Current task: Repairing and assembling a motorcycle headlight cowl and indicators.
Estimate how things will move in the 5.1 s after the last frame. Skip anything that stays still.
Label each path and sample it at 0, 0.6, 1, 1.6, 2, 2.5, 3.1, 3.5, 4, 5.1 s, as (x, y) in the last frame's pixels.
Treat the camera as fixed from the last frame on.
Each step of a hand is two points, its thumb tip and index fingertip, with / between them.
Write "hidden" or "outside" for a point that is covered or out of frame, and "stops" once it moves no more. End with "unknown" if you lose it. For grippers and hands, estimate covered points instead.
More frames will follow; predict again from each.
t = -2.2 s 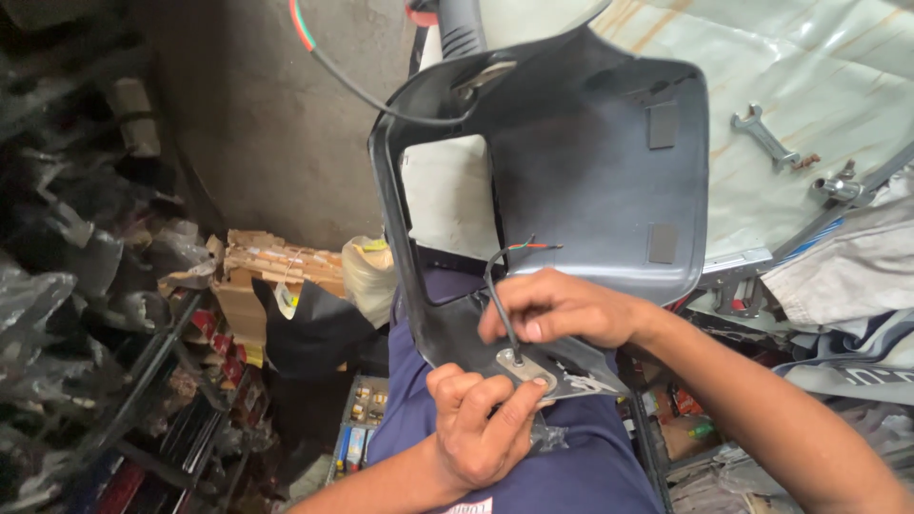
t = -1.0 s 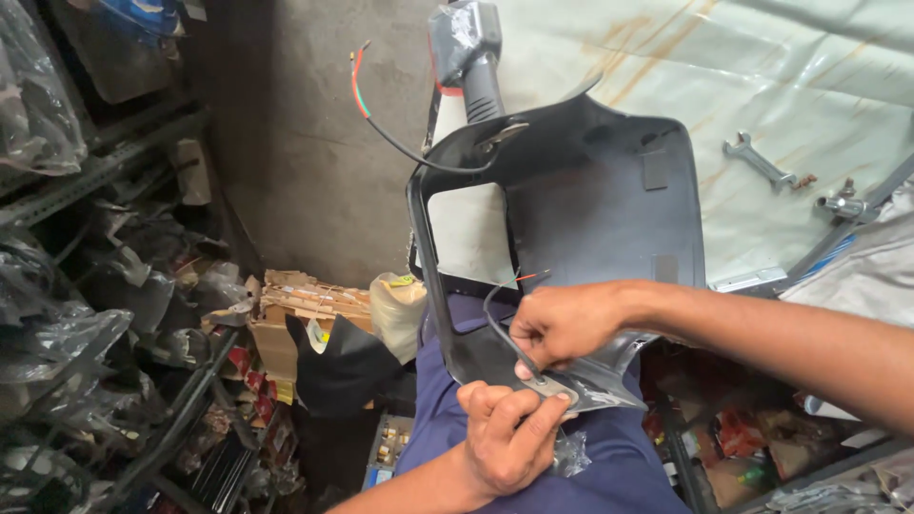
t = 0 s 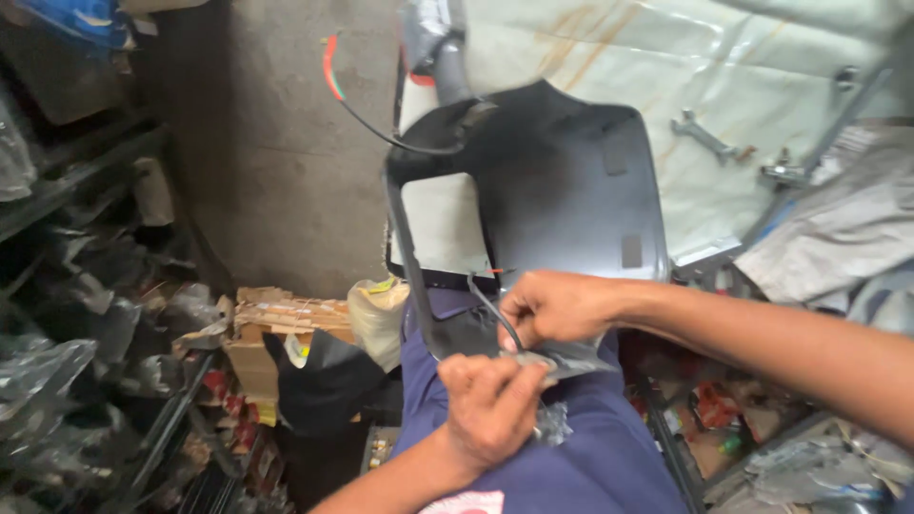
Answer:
small silver open-end wrench: (704, 137) (724, 133) (530, 332) (516, 310) (515, 312) (486, 339) (471, 353) (478, 355) (493, 325) (490, 317)
left hand: (535, 381)/(543, 363) (517, 365)/(511, 359) (508, 384)/(476, 371) (489, 383)/(493, 376) (488, 380)/(492, 372) (486, 380)/(490, 369) (486, 382)/(491, 370) (486, 382)/(490, 368) (485, 381)/(488, 366) (482, 372)/(487, 360)
right hand: (520, 337)/(516, 339) (715, 140)/(736, 131) (558, 310)/(545, 304) (533, 305)/(528, 289) (541, 292)/(545, 285) (502, 330)/(479, 320) (501, 336)/(466, 338) (508, 343)/(490, 330) (519, 310)/(503, 300) (522, 300)/(491, 301)

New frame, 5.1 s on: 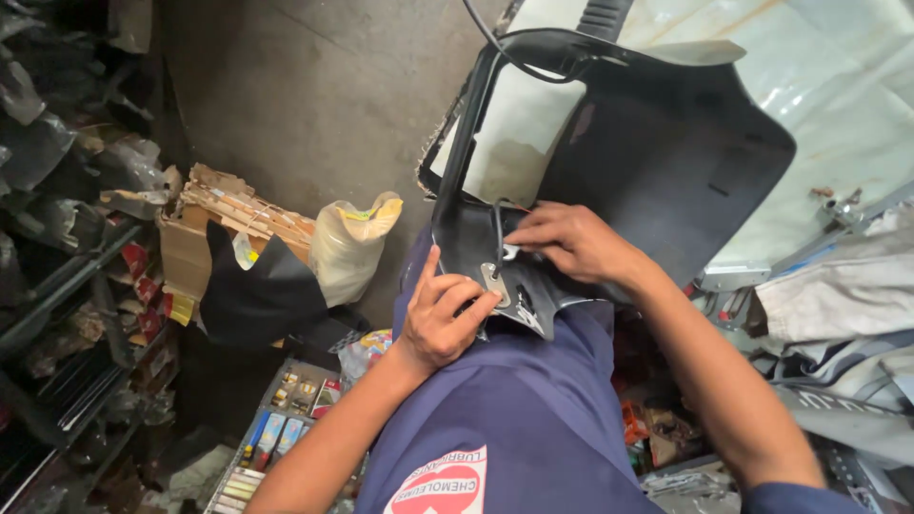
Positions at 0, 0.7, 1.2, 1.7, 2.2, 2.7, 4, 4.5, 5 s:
black headlight cowl with indicators: (597, 174) (597, 174) (595, 173) (589, 170) (586, 172) (589, 170) (589, 181) (729, 127) (709, 138)
small silver open-end wrench: (531, 247) (537, 250) (512, 254) (519, 262) (520, 262) (516, 282) (598, 241) (810, 343) (676, 271)
left hand: (483, 307)/(497, 295) (483, 311)/(497, 297) (485, 312)/(498, 298) (487, 315)/(498, 299) (486, 315)/(497, 299) (486, 313)/(496, 299) (494, 316)/(507, 305) (714, 303)/(744, 284) (565, 214)/(570, 139)
right hand: (539, 249)/(510, 239) (543, 260)/(518, 248) (532, 254)/(491, 258) (530, 266)/(502, 258) (524, 266)/(507, 258) (518, 288)/(508, 272) (595, 263)/(586, 236) (793, 345)/(798, 337) (676, 286)/(678, 261)

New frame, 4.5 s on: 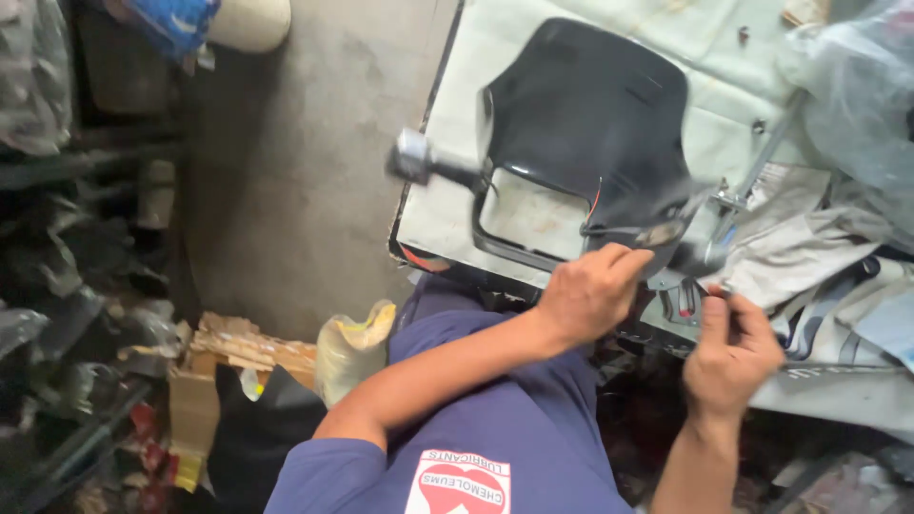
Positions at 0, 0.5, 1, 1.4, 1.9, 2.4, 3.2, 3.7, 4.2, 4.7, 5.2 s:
black headlight cowl with indicators: (583, 150) (585, 164) (566, 160) (569, 159) (574, 160) (576, 163) (576, 164) (573, 162) (580, 162) stops
small silver open-end wrench: (720, 293) (599, 265) (526, 250) (525, 259) (522, 267) (528, 255) (525, 261) (540, 264) (522, 257) stops
left hand: (627, 278)/(641, 255) (499, 242)/(482, 186) (489, 250)/(478, 256) (492, 254)/(480, 266) (496, 257)/(489, 262) (492, 256)/(484, 264) (491, 258)/(474, 273) (491, 256)/(479, 266) (496, 259)/(482, 265) (490, 255)/(469, 272) (491, 257)/(462, 272)
right hand: (708, 298)/(711, 292) (601, 276)/(598, 258) (523, 253)/(521, 243) (528, 267)/(519, 251) (524, 273)/(517, 264) (548, 267)/(523, 246) (533, 275)/(519, 252) (543, 275)/(535, 261) (545, 270)/(518, 248) (531, 267)/(521, 256) (542, 271)/(519, 246)

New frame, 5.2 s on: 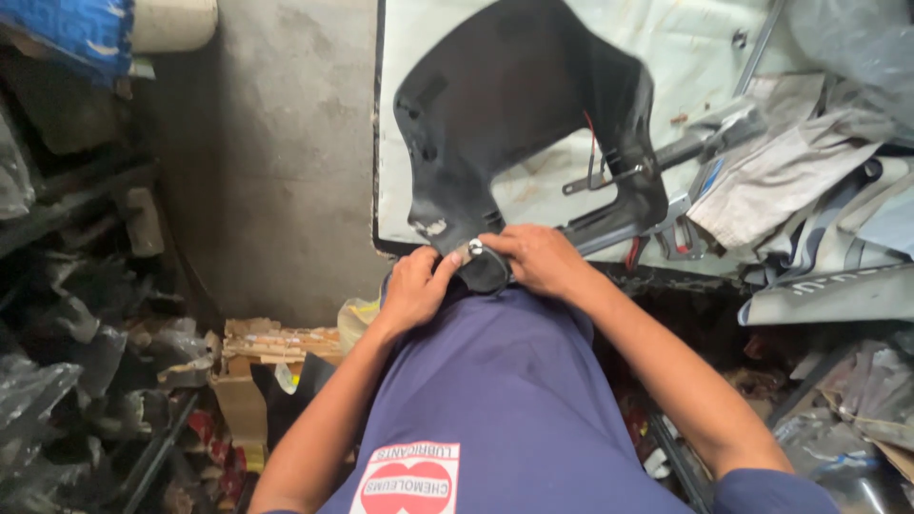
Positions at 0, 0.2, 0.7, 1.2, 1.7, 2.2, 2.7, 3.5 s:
black headlight cowl with indicators: (526, 137) (524, 137) (522, 137) (527, 140) (534, 138) (538, 146) (540, 146) (555, 138)
small silver open-end wrench: (488, 246) (491, 251) (490, 253) (496, 246) (493, 251) (503, 252) (492, 256) (551, 256)
left hand: (456, 253)/(433, 273) (456, 257)/(436, 276) (456, 256)/(433, 277) (459, 257)/(432, 276) (464, 262)/(434, 279) (466, 263)/(450, 267) (467, 267)/(450, 267) (493, 230)/(459, 234)
right hand: (511, 255)/(481, 235) (505, 266)/(482, 245) (496, 265)/(479, 248) (519, 252)/(495, 234) (509, 264)/(487, 244) (516, 258)/(504, 241) (511, 268)/(487, 247) (535, 273)/(538, 247)

